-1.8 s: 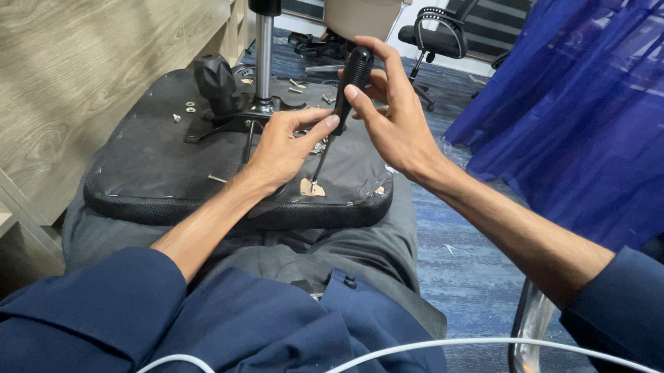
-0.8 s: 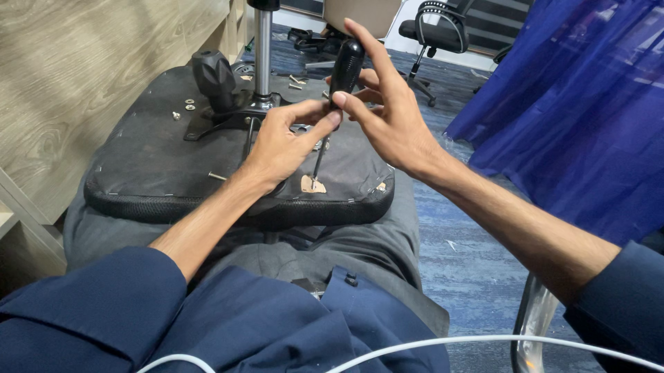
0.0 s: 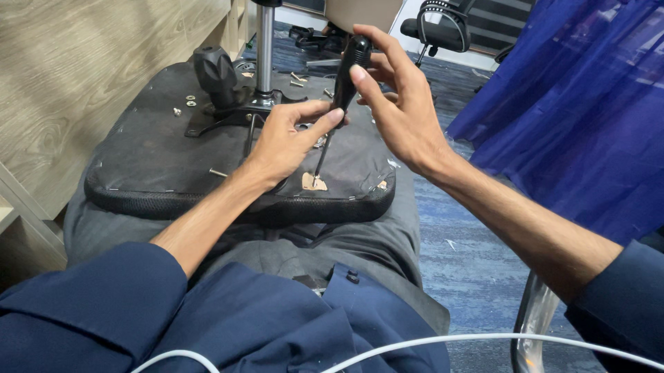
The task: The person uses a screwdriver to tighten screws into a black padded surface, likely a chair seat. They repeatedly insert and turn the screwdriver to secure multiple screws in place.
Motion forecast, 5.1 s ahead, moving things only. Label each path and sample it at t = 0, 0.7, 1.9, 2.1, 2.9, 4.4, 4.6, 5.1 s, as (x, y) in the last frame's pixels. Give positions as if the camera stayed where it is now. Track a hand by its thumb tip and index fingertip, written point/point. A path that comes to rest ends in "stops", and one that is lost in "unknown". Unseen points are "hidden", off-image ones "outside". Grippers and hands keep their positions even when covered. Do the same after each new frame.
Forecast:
left hand: (199, 161)/(197, 125) (212, 183)/(203, 130) (216, 194)/(206, 165) (214, 200)/(202, 168) (220, 225)/(192, 200) (220, 221)/(197, 195) (211, 183)/(211, 144) (188, 175)/(177, 145)
right hand: (486, 154)/(518, 125) (478, 177)/(530, 154) (488, 142)/(512, 115) (493, 138)/(512, 112) (477, 158)/(515, 136) (473, 171)/(519, 147) (460, 193)/(517, 170) (485, 191)/(547, 169)

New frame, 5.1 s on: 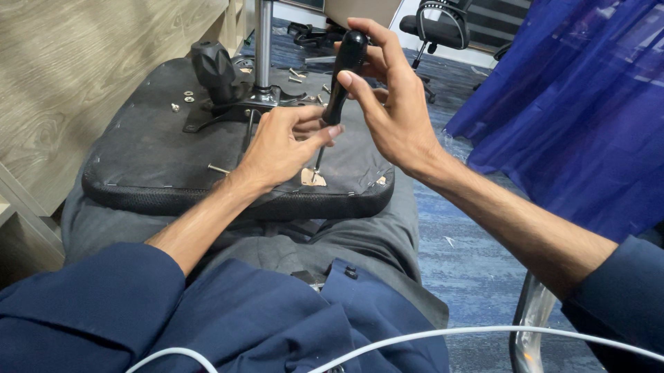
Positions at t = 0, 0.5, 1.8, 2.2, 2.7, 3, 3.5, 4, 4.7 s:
black-handled screwdriver: (338, 97) (334, 96) (337, 94) (340, 99) (338, 116) (332, 112) (348, 102) (350, 92) (354, 100)
left hand: (188, 172)/(177, 141) (192, 189)/(179, 151) (196, 163)/(181, 129) (198, 177)/(183, 142) (200, 179)/(188, 144) (191, 207)/(162, 172) (230, 166)/(238, 131) (257, 139)/(277, 105) (206, 179)/(199, 148)
right hand: (486, 190)/(548, 168) (463, 195)/(522, 175) (476, 192)/(536, 171) (470, 193)/(533, 173) (485, 169)/(502, 126) (487, 140)/(507, 74) (475, 132)/(478, 98) (490, 140)/(506, 110) (480, 134)/(487, 104)

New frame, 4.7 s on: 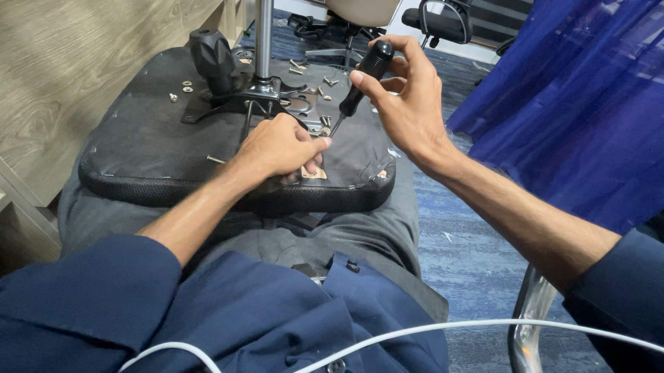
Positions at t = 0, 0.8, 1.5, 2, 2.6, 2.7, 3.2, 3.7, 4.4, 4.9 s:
black-handled screwdriver: (356, 93) (363, 87) (361, 88) (365, 76) (365, 76) (362, 78) (355, 83) (352, 86) (340, 79) (346, 81)
black padded chair seat with metal post: (238, 130) (232, 136) (227, 144) stops
left hand: (205, 172)/(198, 140) (164, 156)/(167, 125) (166, 144)/(165, 99) (207, 137)/(209, 103) (183, 151)/(176, 123) (186, 120)/(186, 84) (205, 156)/(174, 126) (198, 151)/(186, 116) (187, 140)/(174, 102) (188, 134)/(177, 99)
right hand: (483, 130)/(491, 99) (497, 138)/(517, 107) (491, 130)/(501, 94) (507, 129)/(524, 96) (508, 125)/(527, 87) (490, 136)/(515, 104) (480, 142)/(502, 110) (475, 153)/(498, 122) (474, 175)/(522, 146) (478, 138)/(510, 110)

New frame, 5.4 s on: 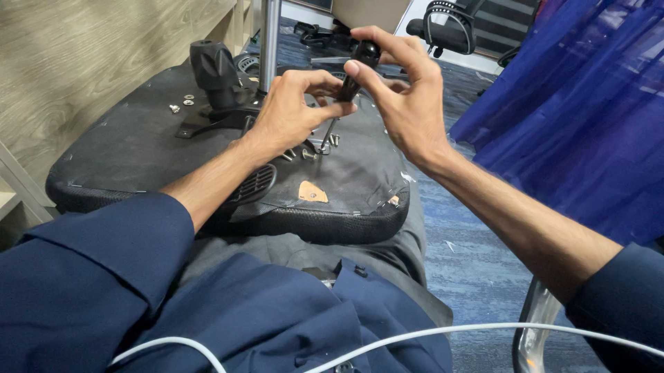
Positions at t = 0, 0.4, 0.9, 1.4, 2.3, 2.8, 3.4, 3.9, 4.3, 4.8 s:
left hand: (202, 146)/(190, 107) (200, 132)/(201, 93) (201, 142)/(193, 103) (197, 152)/(178, 115) (193, 149)/(178, 110) (201, 136)/(203, 95) (193, 156)/(178, 117) (198, 152)/(189, 109) (204, 139)/(200, 97) (199, 149)/(192, 111)
right hand: (488, 124)/(495, 87) (481, 152)/(516, 126) (494, 126)/(501, 91) (489, 141)/(500, 104) (488, 151)/(514, 114) (483, 156)/(507, 123) (486, 148)/(511, 117) (493, 114)/(499, 74) (491, 136)/(499, 100) (487, 146)/(506, 111)

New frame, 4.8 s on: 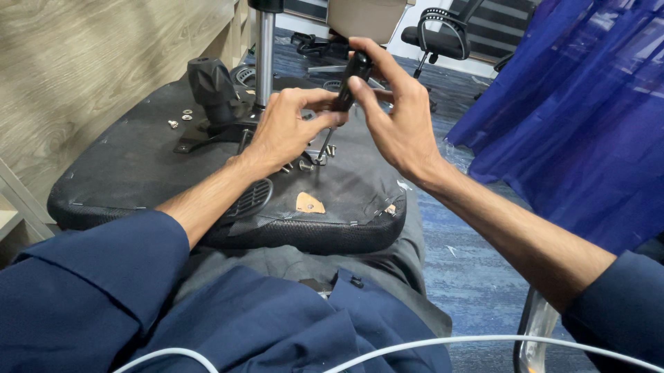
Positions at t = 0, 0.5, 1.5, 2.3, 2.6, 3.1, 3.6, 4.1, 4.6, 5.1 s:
left hand: (197, 160)/(190, 123) (199, 164)/(187, 130) (199, 153)/(191, 116) (191, 157)/(179, 120) (197, 161)/(190, 118) (195, 164)/(178, 124) (199, 152)/(196, 110) (191, 174)/(170, 136) (200, 151)/(195, 111) (195, 148)/(189, 110)
right hand: (478, 149)/(494, 115) (478, 156)/(497, 124) (482, 134)/(493, 104) (478, 155)/(510, 130) (478, 154)/(506, 128) (474, 157)/(501, 131) (474, 160)/(493, 130) (482, 139)/(494, 107) (476, 147)/(484, 113) (473, 162)/(502, 133)

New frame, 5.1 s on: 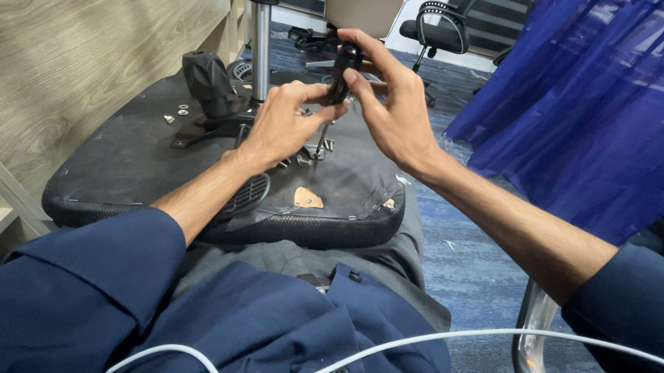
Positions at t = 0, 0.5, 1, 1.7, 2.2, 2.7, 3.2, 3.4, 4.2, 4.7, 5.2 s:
left hand: (190, 144)/(183, 105) (190, 161)/(174, 125) (182, 141)/(180, 98) (199, 183)/(154, 160) (184, 155)/(161, 119) (193, 166)/(171, 127) (194, 176)/(158, 144) (189, 170)/(161, 134) (207, 199)/(161, 174) (197, 171)/(166, 141) (190, 167)/(166, 136)
right hand: (472, 156)/(501, 127) (483, 141)/(503, 109) (482, 150)/(512, 119) (471, 168)/(519, 147) (477, 161)/(519, 136) (466, 170)/(508, 146) (477, 155)/(513, 132) (470, 156)/(509, 134) (490, 153)/(525, 127) (470, 168)/(515, 147) (471, 183)/(524, 163)

